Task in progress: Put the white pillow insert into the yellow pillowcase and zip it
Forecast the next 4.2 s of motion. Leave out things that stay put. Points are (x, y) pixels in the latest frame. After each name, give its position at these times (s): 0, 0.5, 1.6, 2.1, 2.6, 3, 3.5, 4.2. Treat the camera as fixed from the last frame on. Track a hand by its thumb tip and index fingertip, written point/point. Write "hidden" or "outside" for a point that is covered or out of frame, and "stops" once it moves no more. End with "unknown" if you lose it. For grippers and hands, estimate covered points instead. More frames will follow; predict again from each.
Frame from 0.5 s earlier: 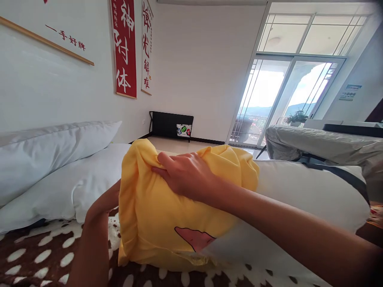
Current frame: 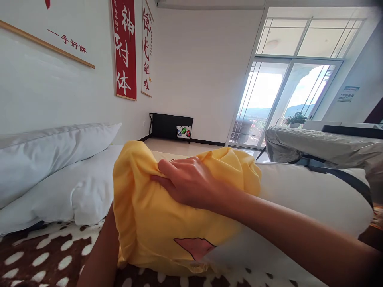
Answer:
white pillow insert with dark stripe: (287, 203) (260, 221) (277, 200) (329, 237) (357, 247) (312, 235) (301, 229) (287, 226)
yellow pillowcase: (177, 215) (176, 207) (181, 212) (200, 221) (199, 216) (183, 202) (178, 197) (175, 198)
right hand: (152, 177)/(165, 177) (183, 161)/(195, 168) (188, 208)/(186, 207) (239, 162)/(231, 171) (265, 162)/(247, 170) (256, 155)/(257, 163) unknown

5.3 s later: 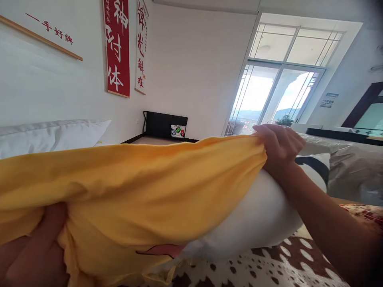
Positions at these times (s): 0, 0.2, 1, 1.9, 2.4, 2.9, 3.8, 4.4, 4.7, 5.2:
white pillow insert with dark stripe: (260, 211) (230, 217) (238, 214) (245, 215) (252, 207) (261, 194) (243, 207) (246, 204) (235, 210) (233, 208)
yellow pillowcase: (138, 199) (142, 192) (140, 186) (146, 213) (156, 209) (176, 215) (167, 220) (181, 210) (165, 219) (162, 217)
right hand: (255, 137)/(248, 132) (237, 161)/(231, 159) (234, 153)/(235, 156) (248, 270)/(236, 236) (247, 220)/(226, 210) (221, 193)/(212, 191) (217, 225)/(203, 224) (206, 212)/(198, 206) (207, 241)/(201, 234) (204, 242)/(189, 225)

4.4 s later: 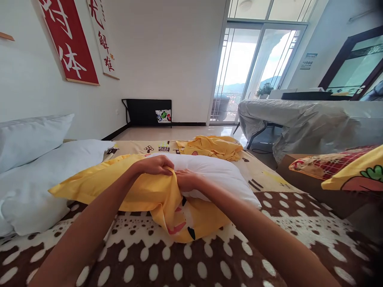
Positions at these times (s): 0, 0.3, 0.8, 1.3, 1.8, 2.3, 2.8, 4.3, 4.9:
white pillow insert with dark stripe: (212, 174) (204, 181) (200, 180) (203, 180) (207, 184) (206, 193) (196, 194) outside (238, 246)
yellow pillowcase: (144, 191) (132, 203) (127, 201) (129, 199) (130, 204) (135, 204) (131, 203) (66, 186) (107, 181)
left hand: (173, 175)/(171, 178) (168, 192)/(162, 190) (142, 184)/(148, 190) (161, 174)/(160, 175) (147, 176)/(147, 161) (148, 183)/(154, 170) (149, 186)/(155, 174) (181, 156)/(187, 154) (192, 179)/(196, 174)
right hand: (177, 188)/(171, 184) (179, 211)/(175, 207) (174, 213)/(161, 202) (171, 217)/(165, 208) (167, 191)/(165, 192) (171, 181)/(173, 179) (185, 160)/(189, 162) (184, 228)/(178, 191) (191, 186)/(188, 181)

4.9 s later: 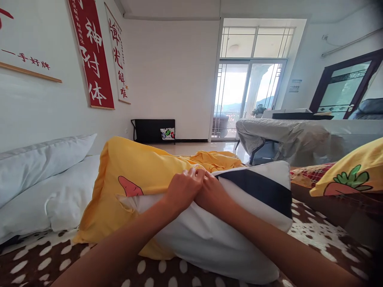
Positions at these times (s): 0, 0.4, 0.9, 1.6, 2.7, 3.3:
white pillow insert with dark stripe: (227, 227) (226, 227) (238, 223) (213, 221) (229, 214) (235, 210)
yellow pillowcase: (135, 179) (136, 181) (142, 183) (129, 186) (136, 188) (131, 191)
left hand: (193, 178)/(196, 176) (187, 188)/(186, 191) (171, 155)/(170, 148) (166, 161)/(155, 163) (145, 160)/(135, 163) (110, 149)/(103, 158)
right hand: (193, 186)/(191, 184) (194, 180)/(193, 177) (195, 197)/(196, 190) (203, 174)/(198, 168) (171, 198)/(173, 199) (163, 220)/(169, 225)

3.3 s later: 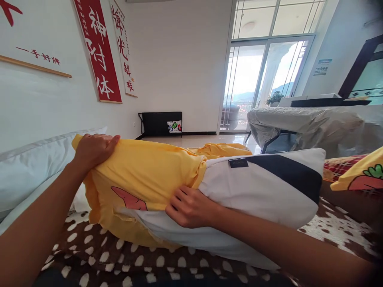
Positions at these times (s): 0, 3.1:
white pillow insert with dark stripe: (245, 199) (239, 214)
left hand: (119, 139)/(113, 149) (94, 178)/(105, 174)
right hand: (171, 206)/(178, 211) (212, 175)/(212, 167)

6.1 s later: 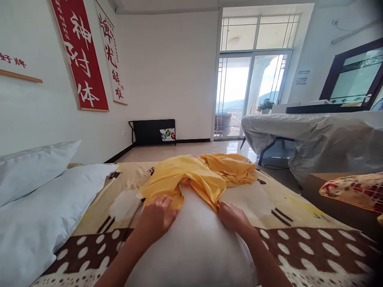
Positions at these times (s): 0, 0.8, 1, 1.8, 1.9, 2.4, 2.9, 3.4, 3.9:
white pillow insert with dark stripe: (194, 239) (176, 243) stops
yellow pillowcase: (183, 177) (176, 176) (177, 175) (176, 196) (178, 197) (180, 195) (178, 195) (179, 201) (180, 205)
left hand: (172, 212)/(170, 207) (120, 190)/(121, 192) (115, 193)/(117, 194) (136, 236)/(134, 242) (144, 228)/(140, 236) (154, 200)/(150, 209) (149, 209)/(138, 219) (146, 226)/(136, 237) (141, 234)/(131, 242)

